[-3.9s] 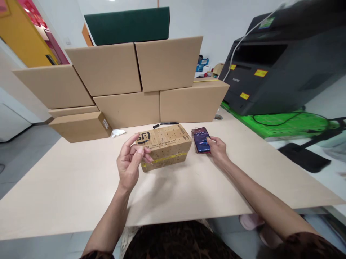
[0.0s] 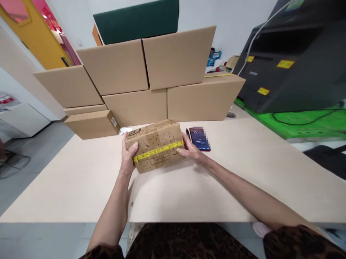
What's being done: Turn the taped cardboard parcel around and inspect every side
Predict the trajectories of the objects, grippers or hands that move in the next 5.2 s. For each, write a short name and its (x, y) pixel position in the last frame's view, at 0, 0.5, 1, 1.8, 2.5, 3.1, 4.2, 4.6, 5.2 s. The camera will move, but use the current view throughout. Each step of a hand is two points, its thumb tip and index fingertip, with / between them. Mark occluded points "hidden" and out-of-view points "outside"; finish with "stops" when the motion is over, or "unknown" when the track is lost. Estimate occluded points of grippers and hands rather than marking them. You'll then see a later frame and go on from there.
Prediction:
taped SF cardboard parcel: (156, 146) (165, 137) (166, 136) (160, 136) (174, 145) (173, 148) (174, 144) (177, 158) (175, 146)
left hand: (136, 143)/(129, 131) (134, 142)/(141, 131) (143, 144)/(133, 133) (128, 146)/(121, 129) (139, 154)/(155, 142) (150, 162)/(151, 139) (158, 155)/(164, 143) (153, 159)/(155, 140) (156, 162)/(154, 140)
right hand: (178, 151)/(174, 131) (202, 130)/(182, 133) (199, 134)/(189, 130) (193, 140)/(182, 136) (195, 145)/(182, 136) (198, 146)/(183, 136) (192, 147)/(180, 140) (200, 145)/(186, 136) (196, 149)/(188, 135)

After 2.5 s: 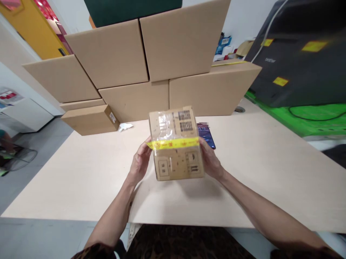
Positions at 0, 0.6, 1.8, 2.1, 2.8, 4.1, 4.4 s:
taped SF cardboard parcel: (176, 144) (174, 146) (176, 142) (178, 158) (176, 145) (182, 143) (183, 136)
left hand: (137, 154)/(154, 140) (149, 162)/(151, 137) (158, 154)/(165, 141) (153, 159)/(155, 138) (156, 162)/(154, 138) (157, 148)/(147, 139) (143, 142)/(148, 141)

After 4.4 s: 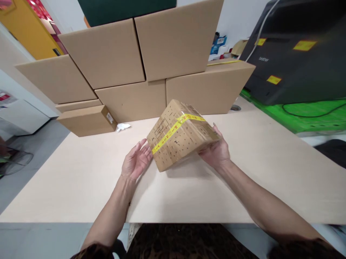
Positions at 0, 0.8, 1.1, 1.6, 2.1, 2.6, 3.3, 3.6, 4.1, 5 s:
taped SF cardboard parcel: (180, 135) (170, 144) (170, 144) (167, 139) (166, 132) (169, 140) (167, 136) (166, 133) (168, 140) (165, 127)
left hand: (140, 142)/(146, 140) (132, 136)/(147, 138) (122, 139)/(140, 134) (140, 141)/(145, 135) (134, 139)/(145, 135) (127, 139)/(139, 141) (127, 139)/(136, 135) (131, 138)/(142, 135) (137, 138)/(145, 139) (127, 142)/(132, 134)
right hand: (213, 123)/(198, 125) (201, 126)/(191, 129) (209, 124)/(192, 126) (199, 128)/(191, 126) (207, 124)/(195, 124) (209, 122)/(198, 128) (210, 123)/(198, 125) (207, 124)/(195, 124) (201, 127)/(195, 130) (211, 128)/(201, 124)

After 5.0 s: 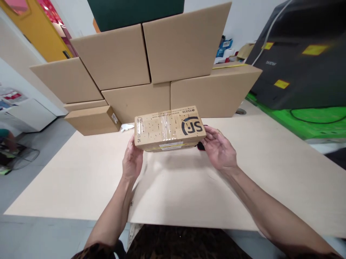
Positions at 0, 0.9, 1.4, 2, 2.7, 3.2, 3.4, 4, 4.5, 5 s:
taped SF cardboard parcel: (169, 129) (175, 134) (175, 133) (167, 133) (168, 139) (178, 135) (182, 135) (164, 143) (168, 135) (169, 133)
left hand: (132, 143)/(136, 134) (143, 150)/(145, 132) (137, 145)/(140, 130) (149, 147)/(136, 129) (145, 150)/(135, 131) (152, 151)/(146, 134) (154, 152)/(153, 137) (145, 142)/(144, 136) (145, 142)/(143, 134) (124, 151)/(128, 129)
right hand: (216, 131)/(205, 128) (210, 128)/(197, 127) (218, 124)/(200, 125) (207, 128)/(192, 132) (204, 133)/(196, 130) (226, 141)/(219, 125) (223, 133)/(219, 122) (203, 144)/(197, 130) (197, 140)/(195, 129) (205, 135)/(199, 126)

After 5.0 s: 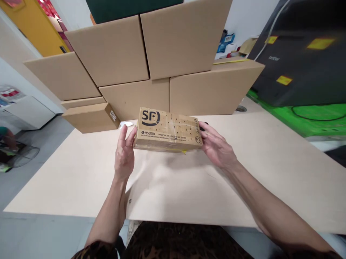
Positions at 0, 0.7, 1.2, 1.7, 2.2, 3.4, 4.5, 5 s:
taped SF cardboard parcel: (168, 130) (162, 139) (166, 131) (168, 125) (168, 137) (159, 136) (141, 131) (148, 129)
black marker pen: hidden hidden hidden hidden hidden hidden (166, 136) (183, 126)
left hand: (122, 148)/(126, 126) (138, 138)/(134, 131) (150, 143)/(143, 129) (137, 142)/(132, 126) (145, 140)/(143, 134) (136, 136)/(136, 142) (120, 137)/(125, 136) unknown
right hand: (204, 133)/(198, 123) (201, 140)/(194, 126) (195, 134)/(189, 126) (213, 127)/(204, 119) (201, 130)/(198, 124) (186, 129)/(186, 123) (162, 132)/(160, 127) (180, 134)/(178, 131)

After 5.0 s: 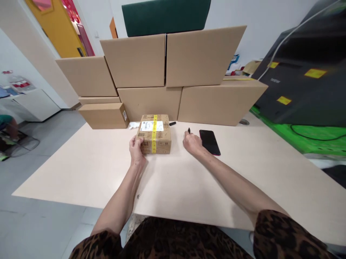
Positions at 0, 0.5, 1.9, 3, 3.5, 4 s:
taped SF cardboard parcel: (158, 130) (167, 129) (181, 133) (185, 141) (184, 140) (175, 143)
black marker pen: (189, 132) (199, 135) stops
right hand: (186, 139)/(184, 136) (185, 131)/(177, 129) (207, 137)/(198, 134) (213, 141)/(204, 127) (221, 137)/(200, 131) (200, 141)/(189, 139)

